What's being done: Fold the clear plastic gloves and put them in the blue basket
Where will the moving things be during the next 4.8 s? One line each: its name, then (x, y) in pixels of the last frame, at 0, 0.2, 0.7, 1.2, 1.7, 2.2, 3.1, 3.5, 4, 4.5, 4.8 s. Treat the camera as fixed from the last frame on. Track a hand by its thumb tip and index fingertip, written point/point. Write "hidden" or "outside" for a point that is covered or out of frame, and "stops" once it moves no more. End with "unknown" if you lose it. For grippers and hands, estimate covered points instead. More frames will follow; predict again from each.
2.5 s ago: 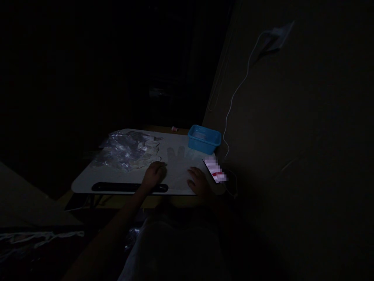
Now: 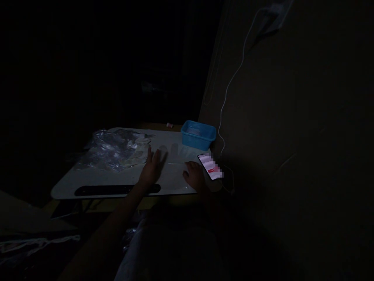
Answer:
right hand: (185, 172)/(185, 164) (185, 172)/(185, 164) (185, 172)/(185, 164) (182, 171)/(181, 164) (170, 172)/(168, 167) (173, 170)/(171, 165) (173, 168)/(176, 161) stops

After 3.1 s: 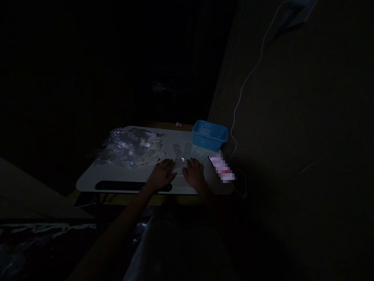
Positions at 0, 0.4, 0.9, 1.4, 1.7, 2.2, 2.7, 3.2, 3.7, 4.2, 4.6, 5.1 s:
left hand: (175, 173)/(175, 163) (175, 173)/(174, 164) (173, 170)/(176, 163) (174, 173)/(177, 163) (172, 166)/(175, 161) (174, 168)/(176, 162) stops
right hand: (184, 168)/(186, 160) (184, 168)/(184, 163) (183, 168)/(185, 161) (183, 168)/(185, 161) (183, 168)/(185, 160) (184, 168)/(185, 161) (183, 168)/(185, 161) (183, 169)/(184, 161) (187, 161)/(186, 155) (182, 160)/(184, 154) (176, 164)/(173, 158) unknown

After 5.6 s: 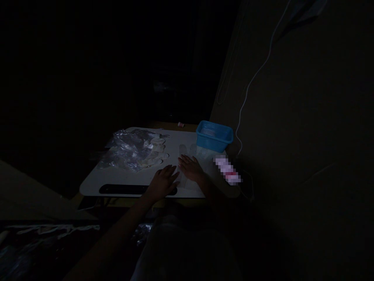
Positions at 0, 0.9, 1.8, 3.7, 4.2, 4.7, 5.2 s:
left hand: (177, 183)/(179, 174) (173, 179)/(178, 178) (177, 183)/(179, 173) (180, 167)/(182, 159) stops
right hand: (180, 165)/(178, 159) (179, 166)/(177, 160) (196, 150)/(193, 144) unknown

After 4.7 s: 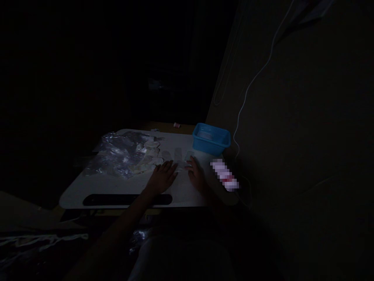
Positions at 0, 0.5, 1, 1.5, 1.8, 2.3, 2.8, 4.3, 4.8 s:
left hand: (176, 175)/(177, 165) (176, 175)/(178, 165) (170, 165)/(173, 158) (178, 170)/(179, 166) (178, 170)/(179, 166) (178, 171)/(181, 165) (179, 171)/(182, 162) (179, 171)/(181, 164) (179, 171)/(181, 164)
right hand: (189, 172)/(189, 156) (188, 172)/(188, 156) (188, 172)/(187, 156) (192, 170)/(194, 155) (193, 170)/(195, 155) (193, 170)/(194, 155) (193, 170)/(194, 155) (198, 169)/(200, 156) (202, 167)/(202, 158)

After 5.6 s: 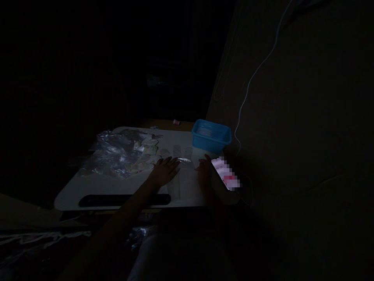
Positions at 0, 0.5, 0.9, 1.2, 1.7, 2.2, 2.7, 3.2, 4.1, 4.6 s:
clear plastic glove: (181, 170) (182, 170) (182, 170) (182, 170) (182, 170) (182, 171) (182, 173) (183, 180) (179, 187) (180, 180)
left hand: (178, 170)/(180, 163) (178, 170)/(181, 163) (178, 170)/(180, 163) (178, 170)/(181, 162) (178, 169)/(180, 158) (170, 166)/(173, 162) (174, 200)/(178, 187) (169, 206)/(175, 200) (164, 208)/(166, 194) (166, 192)/(170, 190)
right hand: (201, 164)/(199, 158) (201, 164)/(200, 157) (195, 167)/(191, 159) (194, 167)/(189, 160) (195, 166)/(190, 162) (198, 167)/(194, 158) (198, 181)/(196, 169) (202, 210)/(199, 188) (191, 194)/(186, 194) (193, 187)/(190, 189)

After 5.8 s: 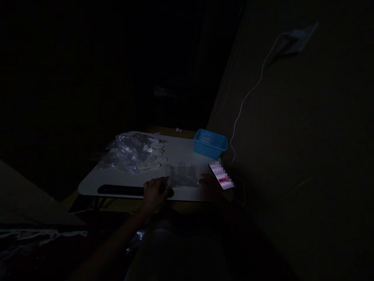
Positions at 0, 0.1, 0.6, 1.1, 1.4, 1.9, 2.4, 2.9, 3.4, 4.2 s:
clear plastic glove: (182, 176) (183, 176) (183, 176) (182, 177) (183, 177) (182, 178) (182, 178) (182, 179) (182, 179) (187, 168)
left hand: (169, 187)/(168, 179) (169, 187)/(168, 179) (169, 186)/(168, 177) (168, 185)/(169, 178) (168, 185)/(170, 179) (168, 186)/(170, 179) (168, 186)/(171, 182) (167, 187)/(170, 182) (167, 184)/(168, 179) (174, 169)/(175, 163)
right hand: (201, 182)/(199, 181) (199, 183)/(197, 181) (194, 181)/(195, 177) (197, 183)/(197, 179) (199, 183)/(199, 180) (198, 184)/(197, 179) (196, 186)/(195, 180) (198, 186)/(196, 180) (198, 186)/(196, 180) (199, 175)/(198, 170)

